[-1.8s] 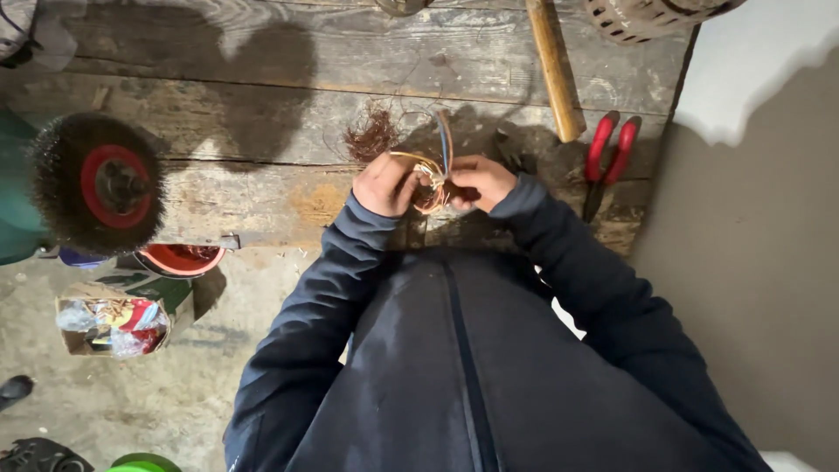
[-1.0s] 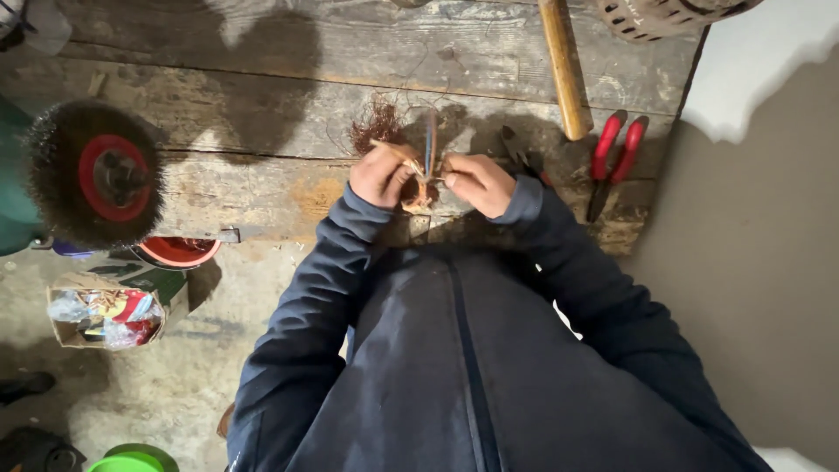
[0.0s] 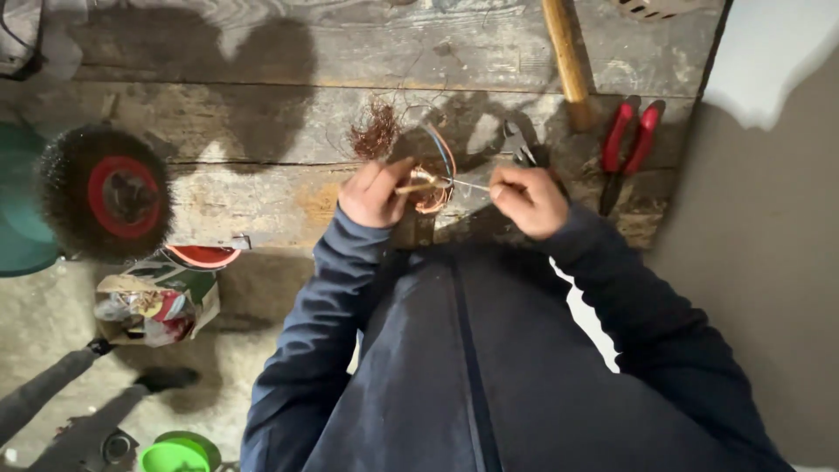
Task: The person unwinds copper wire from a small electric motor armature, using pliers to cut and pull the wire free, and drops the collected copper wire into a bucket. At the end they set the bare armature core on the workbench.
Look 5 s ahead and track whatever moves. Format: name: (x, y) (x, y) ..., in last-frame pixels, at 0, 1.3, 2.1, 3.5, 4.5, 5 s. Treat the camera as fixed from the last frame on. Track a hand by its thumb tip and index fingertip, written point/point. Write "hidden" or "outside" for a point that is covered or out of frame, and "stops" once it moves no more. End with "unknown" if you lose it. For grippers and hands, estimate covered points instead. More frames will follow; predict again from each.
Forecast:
copper wire coil with coloured leads: (430, 191) (427, 185) (434, 194) (439, 214) (435, 199) (440, 180)
left hand: (410, 177)/(410, 160) (415, 191)/(402, 180) (418, 202)/(407, 190) (413, 192)/(408, 188) (416, 185)/(416, 159) (432, 176)/(411, 141)
right hand: (496, 190)/(500, 198) (436, 214)/(425, 208) (443, 210)/(446, 169) (497, 140)/(500, 151) (470, 124)/(479, 122) (452, 194)/(458, 159)

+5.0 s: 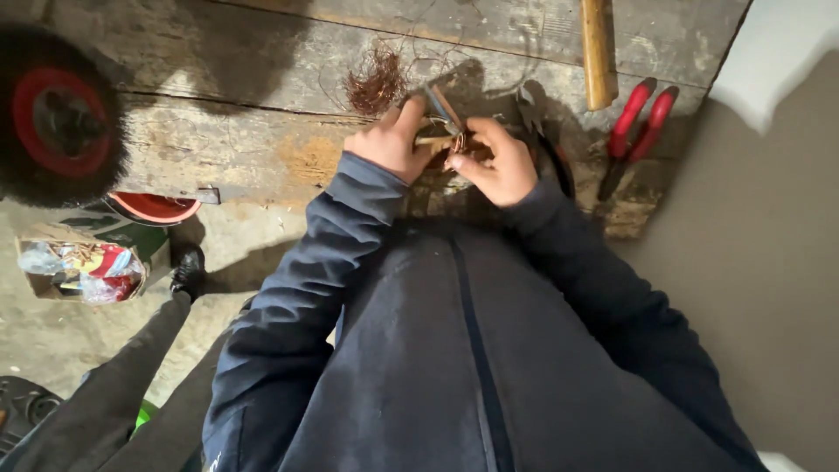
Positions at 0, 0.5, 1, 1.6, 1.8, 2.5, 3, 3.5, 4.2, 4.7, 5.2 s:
copper wire coil with coloured leads: (446, 144) (455, 149) (452, 152) (451, 153) (448, 154) (455, 155) (457, 155) (454, 160) (450, 164) (445, 167) (429, 144)
knotted piece of white string: hidden hidden (413, 99) (418, 118) (409, 116) (331, 87) (272, 65) stops
left hand: (438, 139)/(419, 97) (430, 126)/(438, 111) (420, 105)/(421, 108) (416, 121)/(416, 130) (404, 126)/(404, 123) (269, 91)/(269, 62) (450, 171)/(446, 118) (442, 154)/(446, 123) (442, 158)/(446, 130) (434, 159)/(433, 143) (417, 133)/(413, 111)
right hand: (456, 161)/(466, 124) (460, 148)/(462, 124) (446, 148)/(460, 119) (464, 142)/(467, 137) (466, 140)/(471, 136) (462, 146)/(480, 139) (455, 162)/(469, 126) (468, 151)/(478, 136) (474, 157)/(482, 143) (476, 159)/(485, 154) (519, 149)/(538, 137)

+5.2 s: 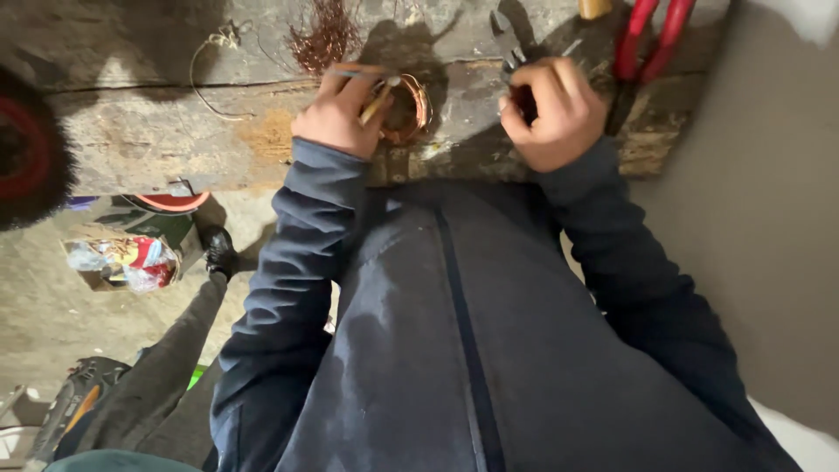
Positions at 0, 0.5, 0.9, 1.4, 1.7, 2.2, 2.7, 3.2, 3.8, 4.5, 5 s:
copper wire coil with coloured leads: (404, 109) (397, 108) (390, 115) (376, 122) (375, 125) (333, 112) (350, 153) (341, 175) (344, 181) (364, 185) (355, 185)
black and red diagonal cutters: (519, 68) (555, 99) (503, 122) (489, 134) (525, 102) stops
left hand: (389, 98)/(379, 74) (417, 145)/(372, 63) (415, 163)/(366, 76) (414, 167)/(360, 89) (402, 156)/(344, 88) (321, 142)/(314, 71) (325, 180)/(314, 84) (340, 180)/(310, 108) (342, 187)/(319, 112) (364, 193)/(344, 122) (357, 185)/(336, 120)
right hand: (505, 97)/(523, 79) (556, 119)/(543, 83) (510, 149)/(504, 109) (467, 142)/(466, 105) (418, 135)/(428, 125) (434, 141)/(438, 137) (404, 173)/(435, 165) (426, 194)/(439, 182) (410, 188)/(406, 170) (421, 183)/(426, 171) (425, 186)/(422, 166)

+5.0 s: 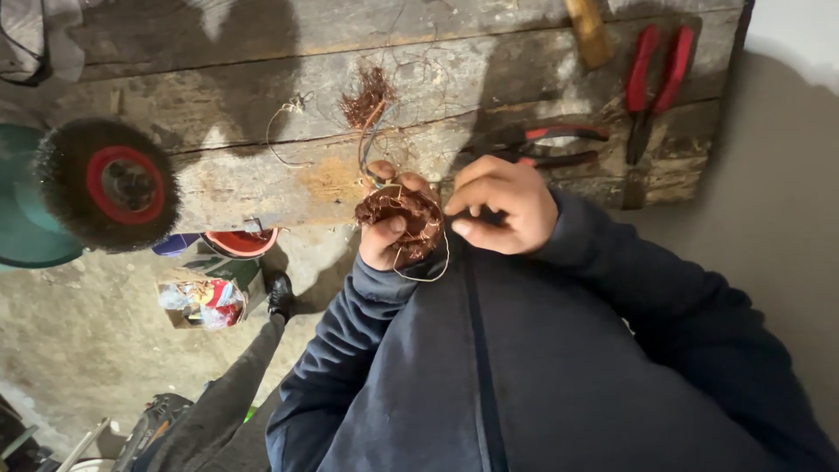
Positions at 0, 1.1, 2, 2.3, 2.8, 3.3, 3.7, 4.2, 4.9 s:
copper wire coil with coloured leads: (400, 223) (438, 193) (439, 182) (476, 195) (455, 211) (426, 195) (412, 180) (396, 179) (392, 182)
black and red diagonal cutters: (551, 146) (551, 146) (551, 146) (551, 146) (551, 146) (520, 169) (526, 208) (457, 195) (455, 195)
left hand: (401, 223)/(386, 169) (421, 201)/(423, 178) (427, 198)/(416, 172) (444, 224)/(427, 202) (452, 258)/(433, 231) (441, 222)/(422, 202) (435, 210)/(417, 199) (421, 206)/(405, 203) (424, 205)/(407, 203)
right hand: (460, 224)/(457, 207) (473, 195)/(478, 190) (470, 195)/(485, 137) (470, 195)/(471, 183) (446, 209)/(442, 179) (532, 183)/(539, 142) (531, 235)/(528, 199) (510, 188)/(486, 148) (514, 174)/(502, 151)

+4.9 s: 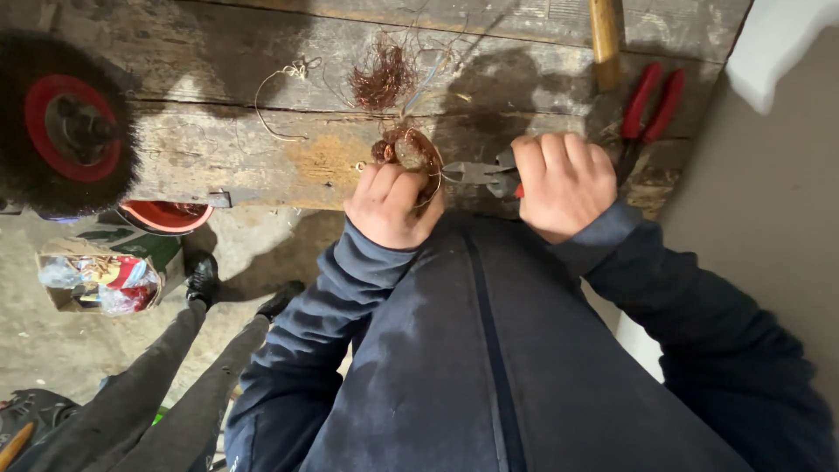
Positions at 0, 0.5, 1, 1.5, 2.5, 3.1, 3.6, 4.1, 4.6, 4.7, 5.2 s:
copper wire coil with coloured leads: (410, 157) (422, 147) (426, 153) (424, 159) (446, 169) (440, 161) (447, 165) (417, 142) (438, 165) (442, 161) (462, 152)
black and red diagonal cutters: (498, 176) (475, 193) (515, 160) (543, 156) stops
left hand: (438, 187)/(424, 180) (439, 178)/(420, 174) (439, 182)/(421, 176) (437, 188)/(422, 181) (449, 193)/(434, 185) (444, 189)/(432, 172) (452, 191)/(439, 180) (412, 167)/(405, 163) (419, 189)/(417, 184) (429, 190)/(422, 182) (456, 204)/(452, 185)
right hand: (530, 169)/(524, 144) (477, 222)/(466, 195) (521, 171)/(527, 124) (456, 169)/(460, 161) (463, 195)/(466, 186) (463, 181)/(467, 174) (468, 189)/(467, 189) (519, 196)/(504, 195) (498, 185)/(500, 152) (497, 191)/(498, 154) (460, 181)/(467, 169)

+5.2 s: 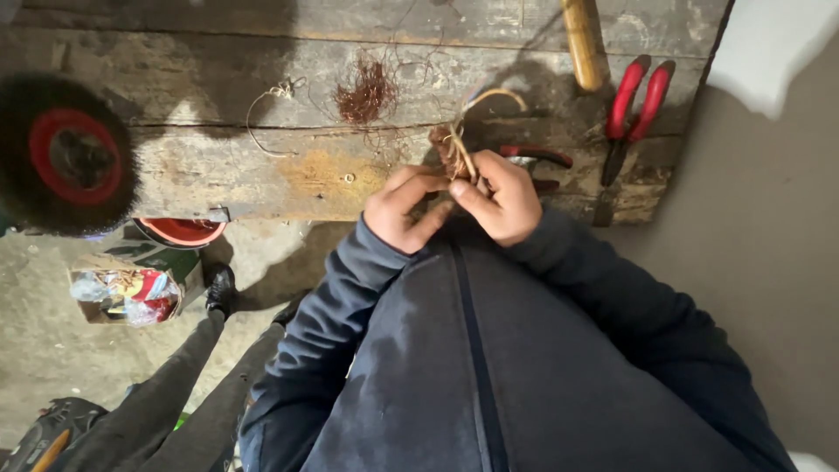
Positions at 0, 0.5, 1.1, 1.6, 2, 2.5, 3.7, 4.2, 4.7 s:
copper wire coil with coloured leads: (454, 157) (466, 145) (456, 157) (448, 167) (431, 192) (441, 198) (431, 179) (427, 173) (419, 172)
left hand: (450, 209)/(445, 190) (398, 208)/(371, 207) (440, 224)/(413, 224) (314, 177)/(318, 143) (433, 224)/(440, 159) (460, 237)/(443, 178) (449, 211)/(439, 157) (436, 192)/(414, 148) (443, 185)/(416, 160)
right hand: (454, 185)/(460, 174) (466, 177)/(469, 159) (461, 188)/(456, 167) (461, 199)/(460, 185) (465, 217)/(462, 191) (484, 223)/(480, 209) (461, 206)/(458, 194) (454, 179)/(453, 170) (449, 173)/(453, 166)

